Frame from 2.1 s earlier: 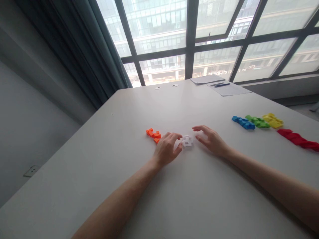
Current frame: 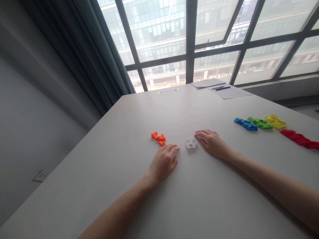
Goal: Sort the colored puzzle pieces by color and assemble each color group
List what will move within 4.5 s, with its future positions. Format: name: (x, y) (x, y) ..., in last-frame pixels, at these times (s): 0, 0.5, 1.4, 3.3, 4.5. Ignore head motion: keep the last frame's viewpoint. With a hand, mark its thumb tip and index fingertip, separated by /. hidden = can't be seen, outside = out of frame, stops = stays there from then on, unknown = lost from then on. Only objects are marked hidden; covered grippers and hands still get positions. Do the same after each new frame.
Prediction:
white assembled puzzle block: (191, 145) (191, 145) (191, 145) hidden (280, 139)
left hand: (176, 157)/(181, 151) (176, 156)/(181, 151) (176, 156)/(181, 150) (174, 155)/(181, 151) (169, 146)/(168, 138)
right hand: (200, 139)/(195, 138) (200, 138)/(194, 136) (193, 150)/(187, 139) unknown

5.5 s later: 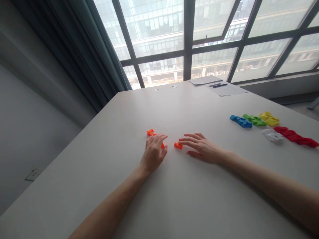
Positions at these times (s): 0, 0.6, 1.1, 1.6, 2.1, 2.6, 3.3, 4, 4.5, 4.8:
orange notched puzzle piece: (178, 145) (185, 148) (186, 145) (186, 145) (186, 144) (190, 149) stops
orange notched puzzle piece: (150, 132) (152, 133) (153, 135) (150, 134) (174, 142) (181, 151) (189, 136) (187, 139) (184, 139) (184, 139)
left hand: (165, 146)/(168, 137) (154, 139)/(154, 135) (154, 138)/(153, 133) (152, 137)/(152, 134) (171, 149)/(172, 144) (178, 158)/(179, 150) (181, 163)/(187, 151) (174, 153)/(180, 142) (157, 139)/(158, 138) (158, 138)/(158, 137)
right hand: (188, 153)/(179, 145) (190, 148)/(185, 148) (190, 146)/(186, 145) (190, 145)/(186, 145) (190, 145)/(187, 142) (187, 153)/(185, 149) (193, 136)/(194, 136) (191, 139)/(190, 138) (189, 147)/(184, 144) (192, 140)/(187, 139)

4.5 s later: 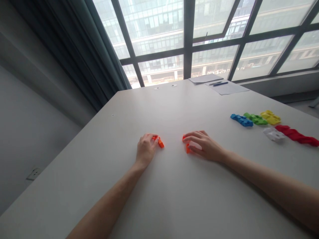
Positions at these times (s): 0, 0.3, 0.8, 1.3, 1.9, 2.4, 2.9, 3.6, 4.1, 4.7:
orange notched puzzle piece: (188, 148) (188, 148) (188, 148) (188, 148) (188, 148) (188, 148) (190, 149) (194, 128) (195, 130) hidden
orange notched puzzle piece: (184, 138) (184, 138) (184, 138) (184, 138) (184, 138) (184, 138) (183, 140) (183, 144) (183, 145) (185, 146)
orange notched puzzle piece: (155, 137) (155, 136) (173, 143) (177, 148) (180, 149) (191, 135) (189, 135) (189, 135) (189, 135) (191, 138)
left hand: (157, 139)/(158, 137) (157, 137)/(158, 136) (173, 149)/(174, 139) (178, 154)/(176, 141) (180, 156)/(179, 143) (174, 153)/(181, 144) (174, 150)/(180, 142) (181, 149)/(181, 145) (181, 148)/(181, 145) (180, 150)/(183, 147)
right hand: (189, 147)/(184, 143) (192, 140)/(187, 138) (191, 142)/(185, 138) (185, 155)/(185, 152) (186, 151)/(186, 153) (193, 137)/(194, 138) (191, 147)/(192, 146) (198, 132)/(197, 132) (197, 132)/(199, 129) (193, 139)/(192, 138)

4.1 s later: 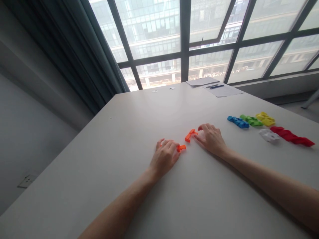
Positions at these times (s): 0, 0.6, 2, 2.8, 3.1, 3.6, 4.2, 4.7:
orange notched puzzle piece: (188, 138) (189, 141) (184, 147) (184, 148) (183, 145) (183, 144) stops
left hand: (180, 151)/(180, 148) (179, 152)/(182, 150) (181, 154)/(181, 144) (181, 155)/(180, 147) (181, 152)/(179, 146) (182, 156)/(186, 151) (181, 153)/(188, 149) (180, 151)/(183, 149)
right hand: (196, 134)/(197, 131) (191, 141)/(191, 140) (188, 151)/(186, 147) (187, 150)/(185, 146) (186, 148)/(184, 142) (197, 133)/(194, 131) (194, 134)/(192, 129) (195, 136)/(190, 132)

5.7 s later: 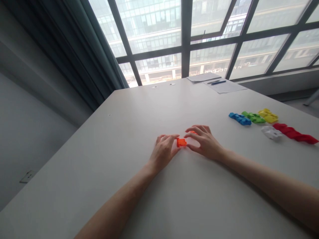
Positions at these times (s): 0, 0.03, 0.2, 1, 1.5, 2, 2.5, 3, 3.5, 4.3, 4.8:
orange notched puzzle piece: (193, 133) (193, 133) (193, 133) (193, 133) (194, 134) (188, 139) (179, 138) (173, 136) (174, 136) (177, 136) (176, 139)
left hand: (180, 147)/(180, 138) (180, 148)/(180, 138) (180, 148)/(180, 138) (178, 144)/(179, 139) (176, 145)/(178, 140) (183, 150)/(181, 139) (177, 144)/(177, 136) (171, 141)/(172, 134) (173, 140)/(173, 134) (177, 143)/(176, 135) (175, 144)/(175, 138)
right hand: (188, 143)/(186, 139) (187, 144)/(185, 140) (186, 145)/(185, 142) (187, 138)/(185, 135) (195, 134)/(190, 132) (188, 139)/(188, 134) (188, 141)/(186, 136) (187, 141)/(183, 134) (185, 144)/(183, 140) (185, 145)/(184, 141) (187, 144)/(184, 137)

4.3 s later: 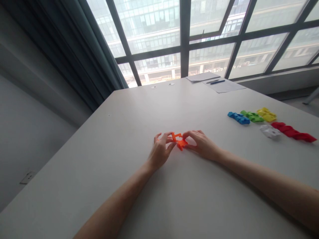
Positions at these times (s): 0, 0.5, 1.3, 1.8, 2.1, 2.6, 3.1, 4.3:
orange puzzle bar: hidden hidden hidden hidden hidden (160, 145) (164, 137) (180, 146)
left hand: (176, 142)/(175, 135) (174, 143)/(174, 138) (173, 143)/(176, 135) (170, 142)/(174, 133) (171, 144)/(175, 133) (158, 141)/(161, 136) (166, 142)/(164, 136) (179, 148)/(179, 145)

